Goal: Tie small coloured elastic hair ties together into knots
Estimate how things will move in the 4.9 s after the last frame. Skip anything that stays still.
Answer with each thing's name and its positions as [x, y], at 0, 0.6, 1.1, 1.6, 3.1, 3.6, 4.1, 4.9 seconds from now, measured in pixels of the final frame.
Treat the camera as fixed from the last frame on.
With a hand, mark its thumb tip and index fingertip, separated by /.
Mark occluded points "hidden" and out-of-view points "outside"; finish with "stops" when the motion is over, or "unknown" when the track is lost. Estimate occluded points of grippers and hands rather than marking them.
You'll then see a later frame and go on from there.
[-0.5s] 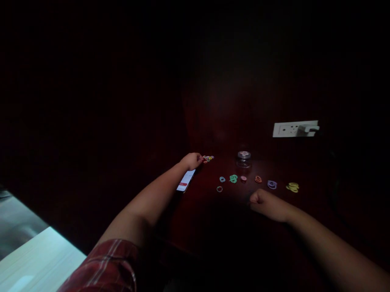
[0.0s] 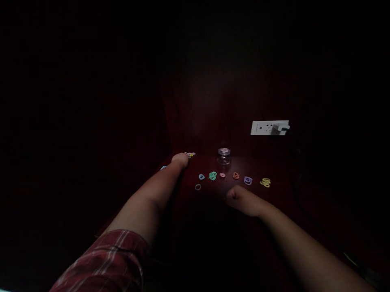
pink elastic hair ties: hidden hidden [224, 183] [225, 189] stops
left hand: [192, 160]/[191, 157] [196, 163]/[197, 164] [224, 182]/[224, 181] [224, 188]/[224, 188] [226, 188]/[226, 188] [228, 192]/[228, 189] stops
right hand: [224, 201]/[236, 206] [220, 200]/[233, 204] [220, 189]/[224, 189] [223, 190]/[227, 193] [226, 190]/[229, 190] [229, 191]/[231, 192] [228, 187]/[229, 190] [226, 189]/[229, 191]

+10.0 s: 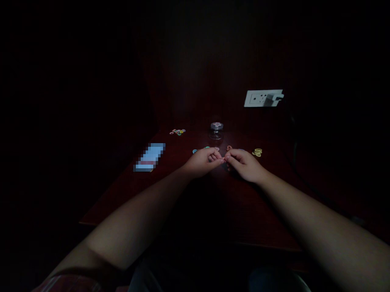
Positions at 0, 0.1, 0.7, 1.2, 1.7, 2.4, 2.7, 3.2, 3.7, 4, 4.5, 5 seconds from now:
right hand: [225, 157]/[228, 165] [225, 157]/[229, 165] [227, 154]/[227, 162] [224, 159]/[225, 162] [222, 163]/[225, 165] [223, 161]/[226, 163] [223, 161]/[227, 164] [224, 161]/[227, 163] [224, 160]/[226, 163] [223, 162]/[226, 162] [220, 168]/[225, 166] [223, 167]/[225, 167]

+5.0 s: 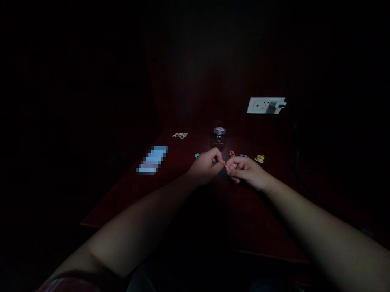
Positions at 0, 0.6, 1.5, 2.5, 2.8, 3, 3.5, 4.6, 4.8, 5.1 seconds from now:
right hand: [226, 172]/[228, 172] [228, 163]/[230, 166] stops

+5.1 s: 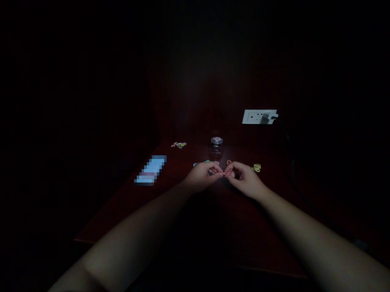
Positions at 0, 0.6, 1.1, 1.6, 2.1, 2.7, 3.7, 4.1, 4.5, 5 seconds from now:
right hand: [225, 175]/[226, 176] [224, 176]/[226, 178] [224, 175]/[226, 178] [225, 176]/[225, 178] [226, 172]/[226, 175] [227, 172]/[229, 174] [225, 177]/[226, 177] [223, 177]/[225, 180] [222, 183]/[226, 187] [225, 177]/[227, 181]

